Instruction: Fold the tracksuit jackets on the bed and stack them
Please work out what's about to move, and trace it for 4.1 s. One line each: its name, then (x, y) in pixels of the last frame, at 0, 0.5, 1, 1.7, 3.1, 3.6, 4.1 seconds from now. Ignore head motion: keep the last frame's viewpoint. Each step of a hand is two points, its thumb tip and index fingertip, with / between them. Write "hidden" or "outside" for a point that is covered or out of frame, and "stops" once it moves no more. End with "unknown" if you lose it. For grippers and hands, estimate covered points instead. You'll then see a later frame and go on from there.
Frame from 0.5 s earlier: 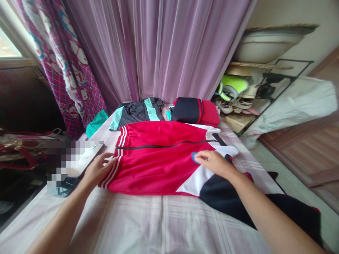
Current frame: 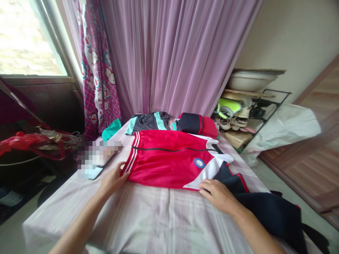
left hand: (130, 171)/(126, 164) (131, 151)/(129, 151) (132, 151)/(131, 153) (137, 160)/(132, 163) (132, 159)/(128, 160) (138, 157)/(139, 153) (152, 165)/(151, 156)
right hand: (201, 190)/(200, 195) (190, 165)/(189, 169) (161, 130)/(162, 127) (162, 131)/(161, 127) (142, 131)/(143, 131) (153, 154)/(154, 147) (203, 163)/(205, 157)

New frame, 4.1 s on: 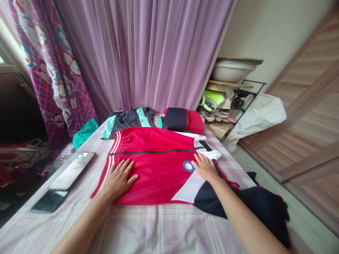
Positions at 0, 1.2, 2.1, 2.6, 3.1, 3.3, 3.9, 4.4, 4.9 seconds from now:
left hand: (136, 175)/(135, 163) (147, 198)/(149, 195) (131, 185)/(134, 178) (130, 186)/(130, 184) stops
right hand: (192, 162)/(194, 155) (211, 168)/(209, 159) (201, 179)/(197, 171) (232, 188)/(228, 183) (241, 183)/(246, 185) (239, 168)/(236, 171) (212, 174)/(212, 171) (196, 179)/(202, 180) (194, 159)/(193, 153)

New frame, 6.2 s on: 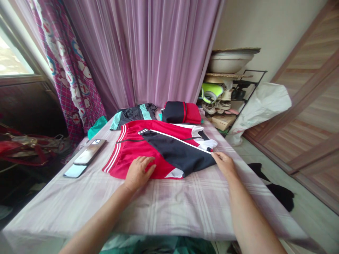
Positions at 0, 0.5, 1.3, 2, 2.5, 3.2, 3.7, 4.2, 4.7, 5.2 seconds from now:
left hand: (154, 165)/(155, 160) (177, 168)/(180, 169) (183, 186)/(190, 179) (183, 187)/(191, 182) (183, 186)/(189, 179) (180, 181)/(185, 178) stops
right hand: (212, 153)/(211, 155) (216, 152)/(216, 152) (197, 158)/(196, 160) (189, 162)/(194, 168) (195, 157)/(198, 165) stops

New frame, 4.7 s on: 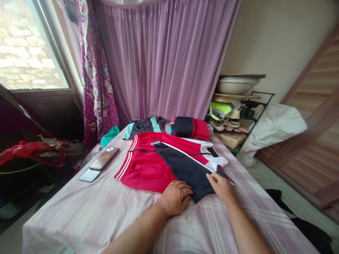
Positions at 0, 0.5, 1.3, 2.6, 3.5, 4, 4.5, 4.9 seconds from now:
left hand: (190, 199)/(195, 195) (190, 199)/(195, 195) (190, 199)/(195, 195) (182, 186)/(187, 186) (145, 173)/(145, 169) (143, 172)/(144, 167) (127, 166)/(126, 163) (128, 168)/(128, 165)
right hand: (207, 174)/(210, 182) (207, 174)/(211, 182) (207, 174)/(210, 182) (190, 159)/(190, 156) (200, 159)/(201, 156) (224, 164)/(219, 157) (199, 170)/(200, 162) (213, 169)/(217, 168)

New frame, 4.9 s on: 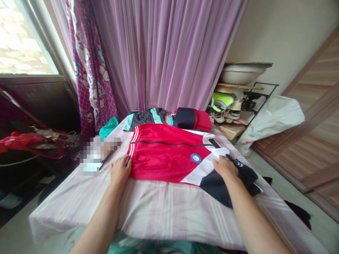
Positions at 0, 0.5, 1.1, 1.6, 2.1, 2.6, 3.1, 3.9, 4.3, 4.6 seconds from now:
left hand: (130, 159)/(130, 156) (130, 159)/(131, 157) (131, 160)/(131, 157) (131, 160)/(131, 157) (150, 166)/(150, 159) (142, 180)/(143, 173) (131, 172)/(134, 175) (151, 152)/(149, 146) stops
right hand: (214, 159)/(218, 158) (217, 153)/(221, 153) (218, 150)/(219, 151) (213, 150)/(213, 149) (192, 164)/(193, 154) (193, 189)/(192, 184) (197, 187)/(197, 191) (189, 151)/(189, 146) (191, 132)/(191, 129) (186, 133)/(187, 134)

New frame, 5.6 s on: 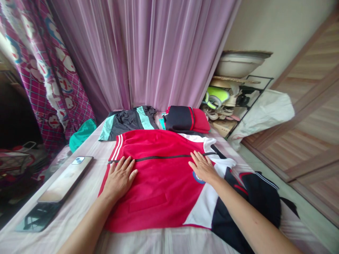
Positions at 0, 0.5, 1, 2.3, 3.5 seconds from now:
left hand: (134, 170)/(134, 161) (122, 172)/(127, 162) (108, 180)/(110, 173) (115, 165)/(114, 159) (130, 150)/(125, 144)
right hand: (190, 162)/(190, 153) (201, 163)/(204, 154) (208, 177)/(205, 168) (206, 146)/(208, 147) (189, 155)/(190, 148)

